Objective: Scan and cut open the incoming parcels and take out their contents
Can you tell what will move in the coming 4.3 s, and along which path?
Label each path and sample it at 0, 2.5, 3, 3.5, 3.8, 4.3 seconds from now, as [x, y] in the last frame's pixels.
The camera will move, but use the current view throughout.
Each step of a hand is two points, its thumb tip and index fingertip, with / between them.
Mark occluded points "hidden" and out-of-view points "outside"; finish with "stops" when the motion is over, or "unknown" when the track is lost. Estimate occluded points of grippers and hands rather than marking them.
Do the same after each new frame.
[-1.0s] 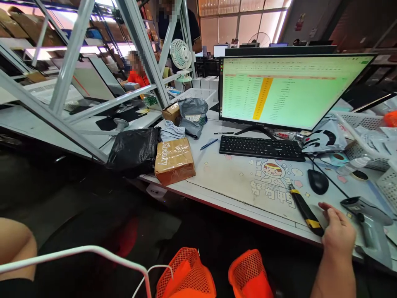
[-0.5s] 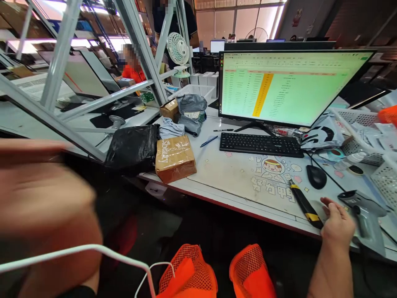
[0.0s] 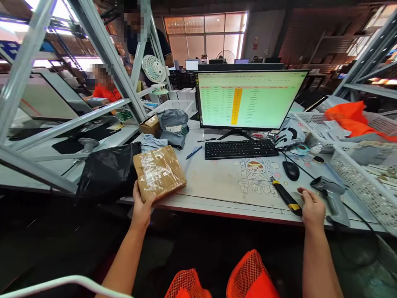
taped brown cardboard box: [159, 173] hidden [205, 172] [193, 172] [197, 171] [196, 168]
gray barcode scanner: [332, 197] [338, 198] [265, 215] [312, 201] [333, 195] [333, 195]
right hand: [304, 193]/[299, 190] [326, 196]/[331, 197] [248, 226]/[246, 212] unknown

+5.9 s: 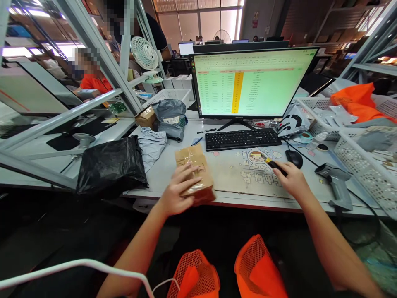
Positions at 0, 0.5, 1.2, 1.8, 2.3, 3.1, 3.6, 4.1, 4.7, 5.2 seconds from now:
taped brown cardboard box: [195, 173] [189, 177] [193, 176] [192, 180] [216, 186] [217, 187] [231, 197] [233, 196] [236, 195] [237, 193]
black and yellow utility knife: [276, 166] [257, 190] [221, 201] [267, 181] [230, 190] [288, 172] [249, 201] [258, 195] [282, 171] [278, 187]
left hand: [191, 191]/[198, 178] [161, 167]/[169, 164] [203, 197]/[193, 179] [187, 193]/[180, 169] [212, 205]/[203, 201] [212, 204]/[201, 202] [234, 222]/[231, 216] [236, 221]/[234, 216] [236, 221]/[235, 217] [238, 216]/[237, 211]
right hand: [274, 169]/[274, 161] [258, 196]/[253, 184] [226, 209]/[220, 196] [265, 184]/[262, 173] [233, 199]/[227, 188] [281, 173]/[284, 174] [252, 207]/[244, 199] [260, 197]/[257, 197] [286, 173]/[284, 173] [286, 189]/[273, 183]

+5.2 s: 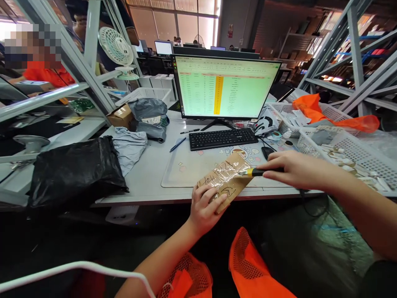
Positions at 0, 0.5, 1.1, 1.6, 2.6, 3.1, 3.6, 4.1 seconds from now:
taped brown cardboard box: [225, 181] [228, 179] [215, 169] [205, 168] [208, 163] [211, 166] [208, 169] [215, 171]
black and yellow utility knife: [257, 172] [286, 146] [257, 174] stops
white and pale blue product box: hidden hidden hidden hidden hidden [204, 163] [204, 163] [214, 167]
left hand: [226, 202]/[226, 197] [221, 198]/[220, 192] [233, 186]/[226, 169] [211, 185]/[212, 174] [220, 175]/[221, 171] [214, 183]/[202, 174] [204, 153]/[195, 149] [188, 153]/[192, 148]
right hand: [263, 172]/[254, 169] [282, 147]/[282, 150] [236, 177]/[228, 165] [218, 181]/[212, 172] [233, 155]/[224, 159] [235, 151]/[230, 155] [204, 172]/[202, 169] [230, 200]/[247, 178]

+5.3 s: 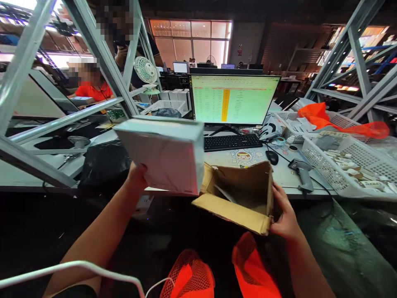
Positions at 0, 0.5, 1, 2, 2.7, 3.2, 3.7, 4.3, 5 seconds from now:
taped brown cardboard box: [237, 196] [242, 189] [245, 184] [224, 156] [224, 156] [224, 156] [221, 154] [219, 159] [219, 159]
white and pale blue product box: hidden [172, 154] [184, 158] [185, 164] [182, 163] [182, 163] [178, 165] stops
flat white sachet with hang hole: [226, 195] [233, 187] [238, 181] hidden hidden hidden hidden [220, 151] [209, 152]

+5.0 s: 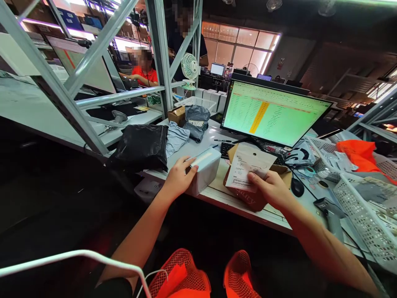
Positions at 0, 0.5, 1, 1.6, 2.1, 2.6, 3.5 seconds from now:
white and pale blue product box: [203, 170] [210, 173] [205, 178] [202, 178] [200, 177] [202, 185] [203, 182]
flat white sachet with hang hole: [249, 168] [229, 177] [216, 193] [212, 196] [205, 197] [199, 166] [200, 160]
left hand: [196, 165]/[196, 158] [204, 177]/[208, 169] [206, 197]/[209, 181] [202, 200]/[206, 183] [195, 196]/[203, 181] [191, 167]/[193, 164] [198, 177]/[194, 162]
right hand: [248, 174]/[242, 177] [235, 171]/[231, 167] [227, 186]/[224, 180] [224, 188]/[218, 183] [214, 188]/[209, 184] [209, 160]/[203, 159] [210, 161]/[211, 163]

